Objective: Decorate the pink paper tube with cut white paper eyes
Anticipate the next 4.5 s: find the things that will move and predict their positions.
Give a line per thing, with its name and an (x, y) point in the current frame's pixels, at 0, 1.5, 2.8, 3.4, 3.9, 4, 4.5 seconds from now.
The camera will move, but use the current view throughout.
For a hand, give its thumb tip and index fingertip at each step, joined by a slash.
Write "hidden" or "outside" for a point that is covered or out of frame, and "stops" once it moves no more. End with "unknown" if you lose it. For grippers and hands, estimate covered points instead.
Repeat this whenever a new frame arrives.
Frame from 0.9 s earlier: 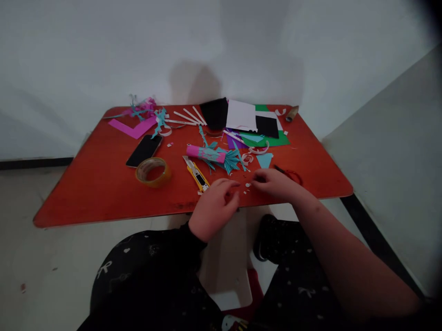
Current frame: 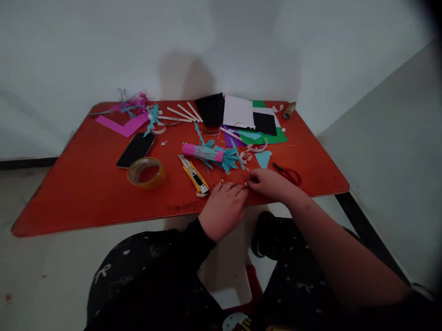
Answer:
red-handled scissors: (286, 172) (286, 172) (288, 166) (254, 177) stops
small white paper eye: (246, 185) (242, 180) (240, 172) (225, 170) stops
left hand: (243, 206)/(248, 192) (240, 186)/(241, 184) (240, 173)/(237, 173) (228, 170)/(225, 173) (230, 171)/(227, 175) stops
right hand: (249, 183)/(252, 186) (244, 182)/(246, 177) (288, 170)/(293, 172) (258, 184)/(260, 176) (254, 186)/(258, 175) stops

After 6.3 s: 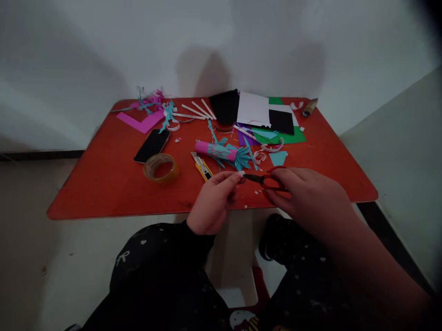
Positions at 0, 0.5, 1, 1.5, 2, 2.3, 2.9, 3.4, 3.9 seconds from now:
right hand: (269, 188)/(273, 181) (271, 187)/(275, 181) (269, 187)/(273, 181) (267, 189)/(270, 186) (266, 190)/(266, 187) (267, 191)/(264, 187) (267, 192)/(267, 187) (268, 188)/(271, 186) (267, 189)/(272, 188)

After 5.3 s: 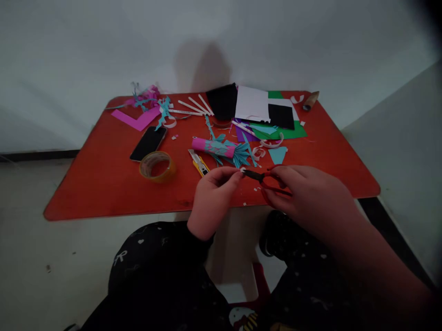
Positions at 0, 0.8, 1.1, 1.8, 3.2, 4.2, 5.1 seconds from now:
pink paper tube with blue fringe: (213, 148) (213, 148) (213, 148) (213, 148) (213, 148) (227, 149) (230, 148)
red-handled scissors: (266, 179) (265, 179) (265, 179) (279, 167) (290, 175) stops
small white paper eye: (242, 170) (242, 170) (242, 169) (239, 170) (249, 169) (251, 152) (214, 151)
left hand: (243, 173)/(241, 173) (242, 173)/(239, 174) (242, 172)/(239, 174) (241, 170)/(237, 175) (251, 171)/(251, 175) (204, 152)/(204, 152) (215, 156)/(210, 155)
right hand: (269, 188)/(274, 181) (268, 188)/(271, 180) (268, 189)/(270, 183) (277, 176)/(281, 174) (248, 170)/(246, 166) (249, 153)/(253, 149) (220, 155)/(216, 155)

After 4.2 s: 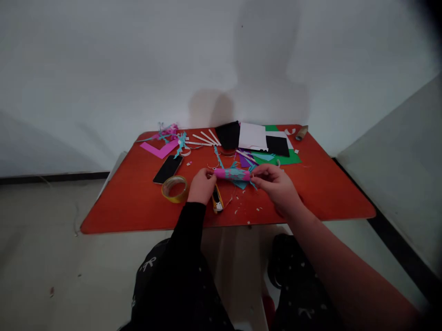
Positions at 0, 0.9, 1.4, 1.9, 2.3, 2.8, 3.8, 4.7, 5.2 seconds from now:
small white paper eye: (251, 177) (223, 176) (222, 176) (220, 176) (220, 177) (220, 176) (217, 173) (216, 170) hidden
left hand: (214, 176)/(213, 176) (223, 180)/(219, 178) (222, 181)/(218, 178) (217, 181)/(216, 179) (218, 180)/(215, 179) (220, 179)/(215, 178) (216, 177)/(212, 174) (216, 174)/(211, 170) (213, 170)/(208, 167)
right hand: (250, 179)/(254, 175) (228, 179)/(224, 179) (225, 179)/(224, 179) (222, 181)/(224, 180) (221, 181)/(224, 181) (223, 180)/(224, 182) (230, 174)/(232, 172) (240, 186)/(239, 172) (238, 186)/(237, 173)

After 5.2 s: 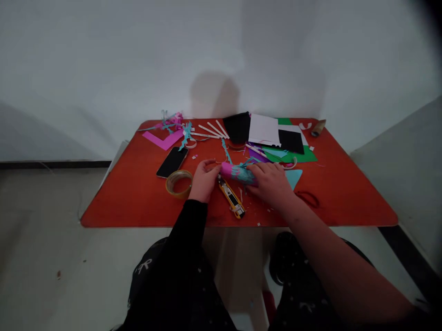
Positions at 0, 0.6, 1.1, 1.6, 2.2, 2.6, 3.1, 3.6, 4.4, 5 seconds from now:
pink paper tube with blue fringe: (239, 174) (238, 175) (238, 174) (235, 173) (235, 168) (245, 161) (248, 167) (263, 174) (259, 175) (238, 186)
small white paper eye: hidden hidden (218, 170) (218, 168) (220, 160) (231, 152) (232, 165) (245, 175) (239, 166) (222, 165)
yellow utility knife: (231, 198) (231, 198) (231, 198) (231, 194) (224, 197) (216, 187) (218, 190) stops
left hand: (221, 166)/(215, 162) (220, 166)/(214, 164) (213, 171)/(212, 163) (230, 211)/(242, 199) (230, 225)/(234, 216) (221, 211)/(225, 201) (227, 177)/(228, 168) (228, 174)/(233, 173) (226, 162)/(224, 164) (222, 151)/(219, 155)
right hand: (247, 184)/(247, 169) (272, 164)/(267, 161) (260, 182)/(262, 179) (244, 183)/(244, 171) (245, 177)/(247, 170) (255, 170)/(255, 160) (264, 177)/(261, 161) (280, 181)/(276, 167) (269, 188)/(271, 174) (273, 186)/(272, 181)

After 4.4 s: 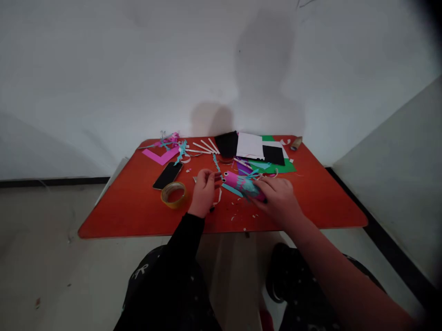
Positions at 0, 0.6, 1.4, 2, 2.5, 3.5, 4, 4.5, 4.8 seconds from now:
pink paper tube with blue fringe: (242, 184) (225, 195) (226, 189) (222, 196) (226, 193) (207, 149) stops
small white paper eye: (225, 177) (211, 177) (206, 180) (208, 181) (213, 179) hidden hidden hidden hidden
left hand: (214, 174)/(213, 176) (210, 165)/(209, 168) (204, 163)/(204, 167) (207, 165)/(206, 167) (205, 167)/(205, 166) (160, 170)/(162, 166) (160, 168)/(162, 165) (162, 168)/(163, 166) (161, 172)/(162, 169)
right hand: (252, 196)/(253, 183) (252, 193)/(253, 189) (255, 197)/(250, 193) (232, 213)/(227, 205) (234, 208)/(235, 207) (210, 153)/(218, 158) (206, 154)/(211, 157) (207, 158)/(210, 154) (211, 166)/(214, 164)

